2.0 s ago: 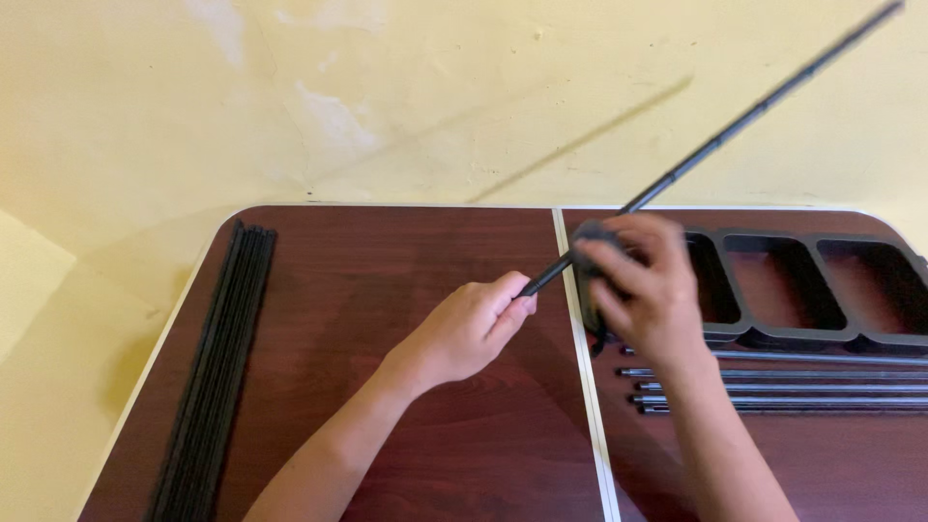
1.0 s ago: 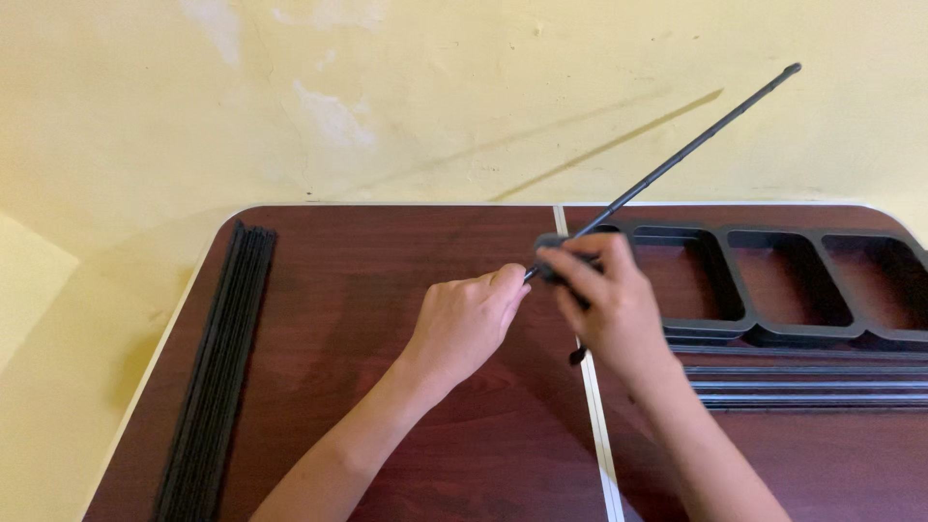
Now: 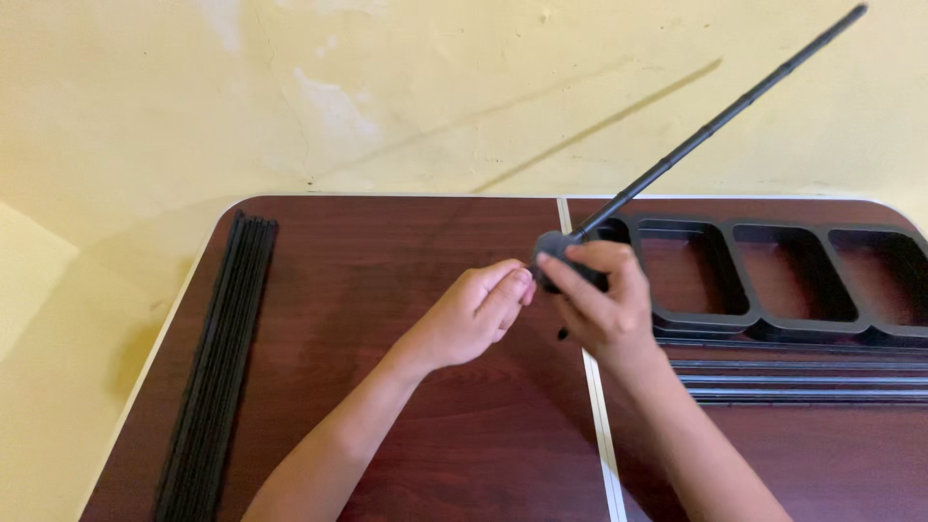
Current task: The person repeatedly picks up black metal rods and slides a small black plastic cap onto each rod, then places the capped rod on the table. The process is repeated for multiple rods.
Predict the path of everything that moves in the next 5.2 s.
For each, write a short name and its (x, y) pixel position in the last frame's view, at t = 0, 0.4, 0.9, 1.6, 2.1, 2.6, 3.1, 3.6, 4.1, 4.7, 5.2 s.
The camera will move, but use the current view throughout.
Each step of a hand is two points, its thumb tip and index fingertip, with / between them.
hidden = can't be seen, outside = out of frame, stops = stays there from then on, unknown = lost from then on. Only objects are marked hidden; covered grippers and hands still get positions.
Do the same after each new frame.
black metal rod: (689, 145) (683, 133) (656, 134) (651, 177) (637, 127) (476, 158) (386, 284) (359, 319) (355, 323) (351, 337) (350, 315)
gray and yellow cloth: (566, 265) (561, 272) (578, 258) (553, 272) (620, 272) (624, 332) (629, 280) (583, 264) (586, 268) (578, 268) (593, 271)
left hand: (525, 274)/(524, 305) (529, 274)/(525, 308) (529, 281)/(525, 317) (529, 285)/(503, 290) (530, 276)/(519, 290) (556, 313)/(545, 313) (492, 280)/(512, 264) (493, 284)/(516, 262) (489, 282)/(515, 259) (498, 290)/(509, 266) (485, 287)/(507, 260)
right hand: (560, 284)/(545, 262) (557, 288)/(543, 263) (567, 280)/(555, 251) (550, 291)/(530, 262) (619, 234)/(631, 208) (574, 293)/(565, 269) (608, 273)/(590, 227) (574, 278)/(564, 237) (574, 268)/(571, 233) (576, 272)/(562, 241) (589, 263)/(577, 235)

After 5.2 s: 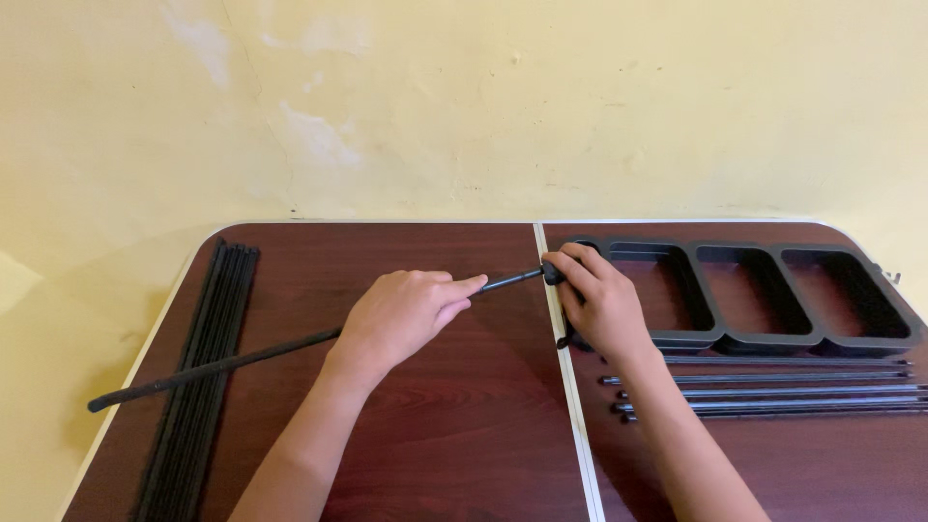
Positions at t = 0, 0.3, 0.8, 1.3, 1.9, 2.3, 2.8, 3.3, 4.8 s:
black metal rod: (334, 334) (320, 328) (343, 337) (368, 351) (360, 352) (328, 347) (349, 342) (354, 337) (377, 332)
gray and yellow cloth: (566, 287) (549, 300) (560, 284) (574, 285) (567, 288) (540, 305) (555, 293) (575, 281) (606, 310)
left hand: (464, 304)/(485, 277) (466, 294)/(485, 281) (480, 301)/(480, 284) (486, 303)/(479, 311) (483, 304)/(483, 305) (481, 310)/(484, 290) (489, 308)/(494, 287) (489, 303)/(494, 281) (487, 313)/(498, 288)
right hand: (561, 279)/(549, 253) (542, 294)/(527, 268) (557, 276)/(549, 252) (575, 270)/(564, 249) (565, 274)/(551, 257) (534, 299)/(523, 274) (547, 286)/(536, 262) (583, 272)/(571, 243) (597, 270)/(586, 256)

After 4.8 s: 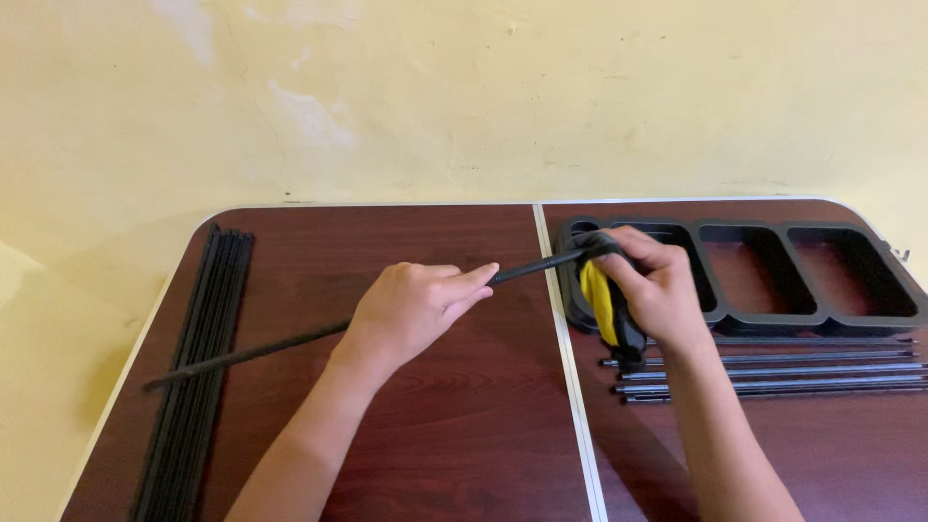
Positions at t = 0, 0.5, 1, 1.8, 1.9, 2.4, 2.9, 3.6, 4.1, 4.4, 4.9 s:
black metal rod: (374, 319) (363, 316) (409, 330) (454, 351) (493, 327) (510, 327) (509, 323) (467, 347) (511, 332) (555, 339) (753, 380)
gray and yellow cloth: (608, 294) (635, 319) (573, 311) (589, 320) (634, 311) (565, 322) (547, 322) (623, 314) (573, 316) (703, 309) outside
left hand: (486, 298)/(497, 273) (478, 293)/(509, 276) (531, 316)/(536, 301) (513, 338)/(506, 329) (492, 335)/(487, 318) (503, 340)/(494, 330) (506, 332)/(501, 322) (461, 355)/(454, 355) (477, 362)/(451, 376) (493, 373)/(475, 382) (637, 402)/(656, 379)
right hand: (598, 253)/(587, 239) (608, 272)/(593, 262) (569, 324)/(554, 291) (594, 327)/(580, 296) (630, 307)/(615, 282) (564, 326)/(550, 298) (546, 334)/(526, 297) (626, 304)/(605, 280) (572, 325)/(554, 299) (700, 305)/(688, 277) (923, 402)/(911, 372)

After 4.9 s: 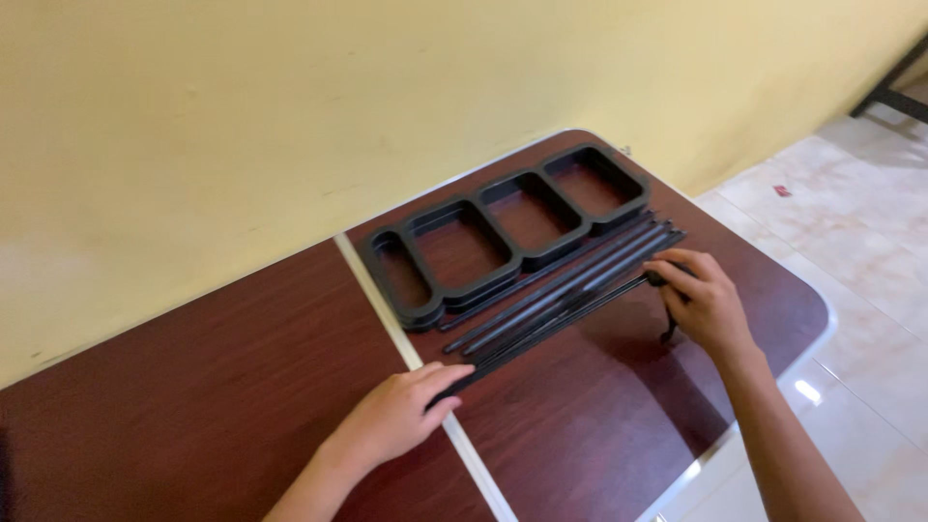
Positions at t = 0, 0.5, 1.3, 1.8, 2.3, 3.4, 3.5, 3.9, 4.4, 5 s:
black metal rod: (544, 334) (587, 326) (574, 307) (577, 296) stops
black metal rod: hidden hidden hidden hidden hidden hidden hidden outside outside (227, 406)
gray and yellow cloth: (668, 290) (701, 290) (705, 294) (712, 295) (707, 299) (401, 371) (339, 399) (273, 436) (268, 450) (414, 310)
left hand: (465, 402)/(476, 368) (542, 355)/(556, 337) (542, 342)/(541, 327) (534, 339)/(541, 321) (531, 334)/(537, 319) outside/(39, 503) outside outside outside (207, 440)/(229, 391)
right hand: (663, 283)/(647, 265) (696, 271)/(689, 253) (703, 274)/(699, 258) (705, 275)/(702, 259) (702, 279)/(699, 262) (380, 374)/(351, 356) (316, 406)/(280, 396) (245, 446)/(221, 439) (242, 455)/(214, 442) (400, 292)/(380, 267)

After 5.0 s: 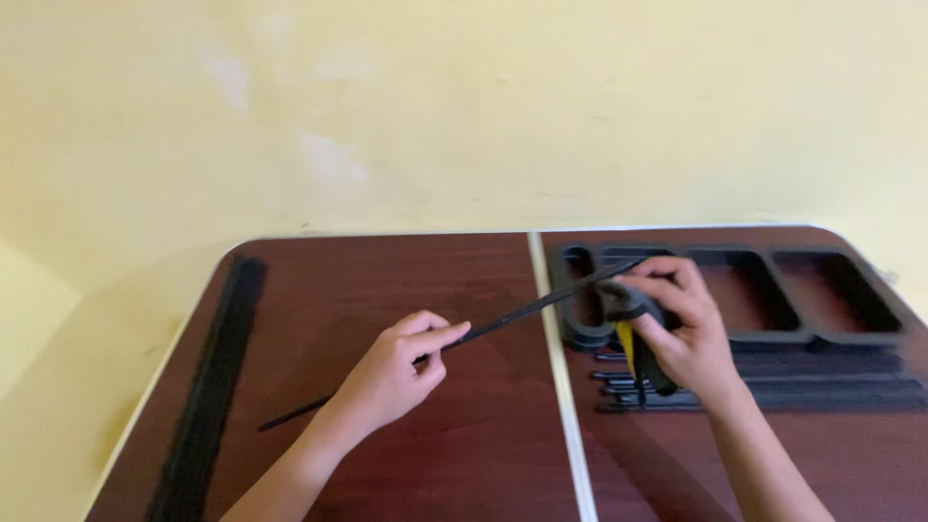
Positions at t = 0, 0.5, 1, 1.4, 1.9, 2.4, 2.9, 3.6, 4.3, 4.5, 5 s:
black metal rod: (464, 338) (571, 399) (604, 404) stops
gray and yellow cloth: (637, 331) (789, 447) (786, 449) (762, 444) (764, 433) (790, 439) (766, 442) (773, 438) (774, 446) (786, 448) (790, 447)
left hand: (439, 356)/(467, 328) (592, 413)/(602, 402) (605, 420)/(625, 406) (591, 420)/(619, 407) (596, 420)/(623, 404) (604, 420)/(632, 402) (600, 422)/(633, 402) (599, 422)/(630, 404) (593, 427)/(633, 413) (596, 427)/(638, 413) (602, 425)/(631, 411)
right hand: (628, 310)/(621, 283) (770, 436)/(772, 397) (777, 439)/(782, 416) (759, 451)/(756, 414) (761, 439)/(767, 411) (788, 441)/(794, 433) (767, 442)/(765, 428) (778, 449)/(773, 421) (786, 462)/(779, 428) (790, 462)/(784, 430) (801, 458)/(802, 425)

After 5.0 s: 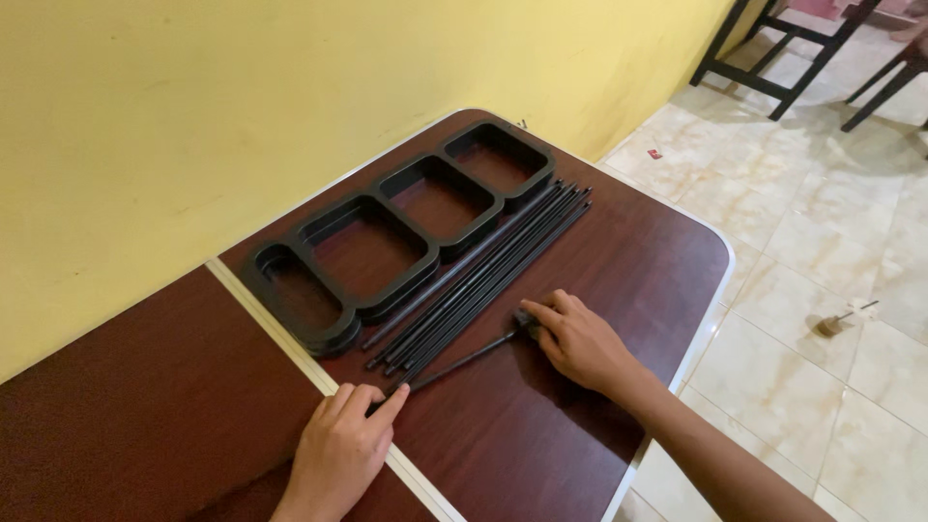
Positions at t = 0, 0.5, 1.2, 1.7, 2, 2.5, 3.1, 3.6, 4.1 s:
black metal rod: (380, 405) (351, 432) (347, 438) (350, 439) (365, 430) (360, 430) (363, 429) (360, 432) (409, 420)
gray and yellow cloth: (529, 325) (475, 350) (478, 338) (492, 341) (476, 362) (500, 348) (511, 336) (509, 335) (539, 317)
left hand: (388, 424)/(404, 390) (389, 425)/(403, 391) (393, 433)/(403, 393) (394, 433)/(406, 397) (395, 433)/(412, 396) (386, 427)/(414, 393) (392, 422)/(415, 391) (394, 423)/(417, 388) (424, 423)/(434, 378)
right hand: (538, 330)/(528, 300) (481, 369)/(478, 350) (484, 359)/(477, 339) (499, 348)/(488, 330) (487, 374)/(476, 357) (509, 367)/(503, 359) (515, 343)/(509, 329) (513, 345)/(503, 324) (537, 336)/(533, 308)

